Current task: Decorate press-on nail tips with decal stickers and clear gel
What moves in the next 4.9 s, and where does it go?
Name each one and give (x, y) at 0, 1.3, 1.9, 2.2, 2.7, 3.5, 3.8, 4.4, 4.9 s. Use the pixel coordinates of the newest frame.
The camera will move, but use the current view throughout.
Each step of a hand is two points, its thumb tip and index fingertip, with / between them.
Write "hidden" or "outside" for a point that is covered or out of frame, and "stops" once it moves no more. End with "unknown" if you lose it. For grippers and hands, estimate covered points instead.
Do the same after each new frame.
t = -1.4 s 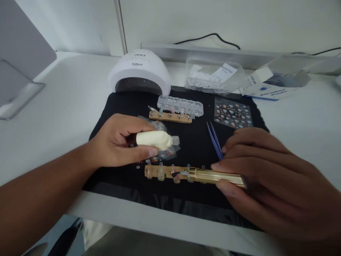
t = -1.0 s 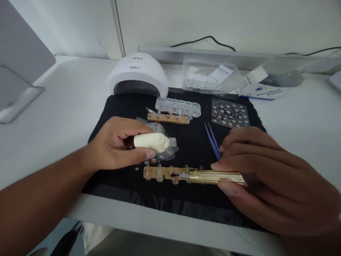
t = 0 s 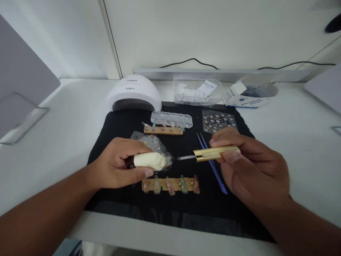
cream gel polish bottle: (151, 161) (149, 162) (144, 156) (143, 156) (143, 156) (144, 158) (146, 160) (150, 162) (151, 162)
gold gel brush cap: (216, 153) (215, 152) (195, 166) (199, 164) (196, 164) (193, 161) (209, 153) (207, 153) (199, 158)
left hand: (154, 171)/(154, 165) (154, 172)/(153, 168) (147, 165)/(149, 162) (147, 164)/(149, 162) (146, 165)/(149, 163) (147, 166)/(151, 162) (150, 168)/(151, 165) (154, 171)/(154, 166) (155, 171)/(154, 167)
right hand: (217, 146)/(213, 147) (218, 146)/(210, 147) (194, 159)/(192, 165) (195, 157)/(194, 162) (194, 157)/(193, 163) (192, 154)/(191, 159) (209, 144)/(205, 149) (211, 147)/(204, 146) (202, 155)/(197, 153)

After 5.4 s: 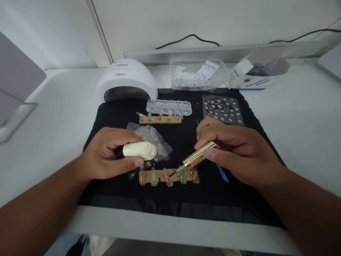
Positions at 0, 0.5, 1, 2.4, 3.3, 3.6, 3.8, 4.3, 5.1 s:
cream gel polish bottle: (141, 150) (140, 150) (141, 150) (145, 153) (150, 157) (150, 158) (151, 158) (145, 154) (140, 153)
gold gel brush cap: (199, 154) (196, 154) (193, 153) (215, 140) (190, 153) (189, 154) (189, 154) (218, 141) (213, 153)
left hand: (146, 159)/(146, 156) (145, 160)/(147, 155) (146, 159)/(148, 154) (149, 162)/(150, 158) (155, 166)/(154, 160) (154, 167)/(154, 161) (154, 168)/(155, 161) (150, 162)/(150, 158) (146, 160)/(146, 157)
right hand: (199, 148)/(199, 153) (195, 146)/(195, 152) (193, 145)/(192, 150) (220, 132)/(211, 133) (191, 152)/(186, 150) (192, 151)/(187, 149) (193, 151)/(188, 149) (218, 135)/(214, 134) (210, 147)/(212, 153)

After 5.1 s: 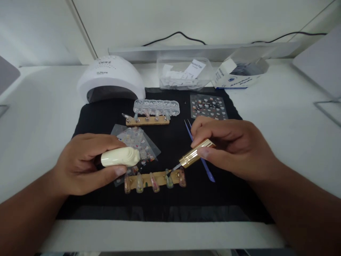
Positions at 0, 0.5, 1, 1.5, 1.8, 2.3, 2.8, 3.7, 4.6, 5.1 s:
cream gel polish bottle: (121, 157) (121, 157) (123, 158) (129, 160) (133, 161) (135, 162) (127, 162) (127, 161) (128, 161) (133, 161)
gold gel brush cap: (197, 154) (199, 152) (205, 146) (201, 141) (195, 145) (189, 151) (203, 140) (196, 155) (204, 140) (198, 144)
left hand: (128, 164)/(129, 161) (127, 165)/(129, 160) (130, 165)/(130, 160) (132, 168)/(132, 162) (135, 169)/(136, 164) (138, 171)/(140, 162) (132, 168)/(132, 163) (132, 168)/(132, 165) (132, 168)/(133, 164) (136, 169)/(136, 163)
right hand: (194, 147)/(196, 153) (195, 144)/(197, 152) (202, 138)/(201, 143) (207, 138)/(202, 131) (196, 143)/(191, 136) (191, 152)/(186, 143) (207, 135)/(198, 133) (194, 146)/(195, 152) (209, 134)/(202, 129) (204, 140)/(195, 135)

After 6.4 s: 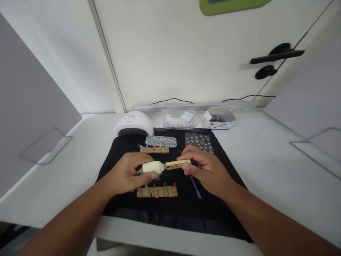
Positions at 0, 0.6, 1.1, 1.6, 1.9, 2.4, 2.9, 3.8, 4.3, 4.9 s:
cream gel polish bottle: (153, 167) (151, 173) (148, 172) (144, 169) (143, 169) (145, 174) (146, 174) (145, 172) stops
gold gel brush cap: (178, 164) (176, 168) (179, 164) (184, 161) (182, 171) (182, 173) (182, 174) (180, 173) (181, 179) (181, 179)
left hand: (156, 174)/(155, 171) (155, 178)/(155, 175) (150, 176)/(151, 171) (147, 173)/(148, 170) (147, 174)/(146, 172) (150, 178)/(148, 176) (150, 179)/(148, 176) (149, 178)/(147, 175) stops
right hand: (180, 162)/(177, 163) (177, 164)/(175, 169) (181, 163)/(178, 161) (184, 158)/(183, 159) (180, 168)/(182, 170) (180, 170)/(181, 173) (179, 170)/(180, 173) (179, 169)/(181, 173) (180, 176)/(183, 180) (179, 177)/(181, 181)

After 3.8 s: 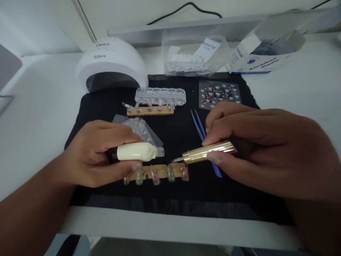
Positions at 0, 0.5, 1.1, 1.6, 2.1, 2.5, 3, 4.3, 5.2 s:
gold gel brush cap: (209, 152) (213, 164) (214, 165) (206, 163) (218, 148) (218, 129) (217, 128) (231, 127) (200, 147)
right hand: (205, 144)/(212, 153) (209, 157)/(220, 169) (205, 158)/(216, 169) (205, 155)/(210, 165) (209, 138)/(213, 148) (218, 118)/(215, 130) (216, 118)/(212, 127) (232, 118)/(225, 117) (200, 139)/(196, 143)

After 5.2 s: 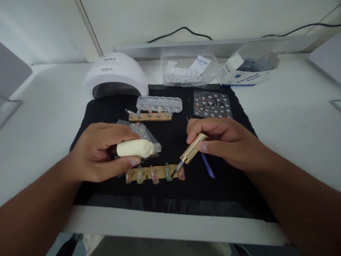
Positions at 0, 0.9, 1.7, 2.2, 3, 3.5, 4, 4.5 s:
cream gel polish bottle: (136, 149) (142, 158) (143, 159) (143, 161) (143, 159) (143, 158) (150, 158) (152, 159)
gold gel brush cap: (193, 149) (193, 142) (194, 144) (205, 138) (217, 142) (219, 143) (203, 155) (209, 156)
left hand: (143, 159)/(142, 152) (146, 166)/(144, 161) (146, 168)/(143, 166) (147, 170)/(148, 164) (150, 169)/(150, 163) (150, 169)/(149, 161) (161, 173)/(159, 164) (164, 174)/(161, 165)
right hand: (193, 142)/(190, 146) (193, 140)/(192, 142) (194, 139)/(194, 141) (203, 134)/(202, 135) (217, 138)/(213, 136) (218, 140)/(215, 137) (202, 160)/(199, 150) (203, 163)/(199, 150)

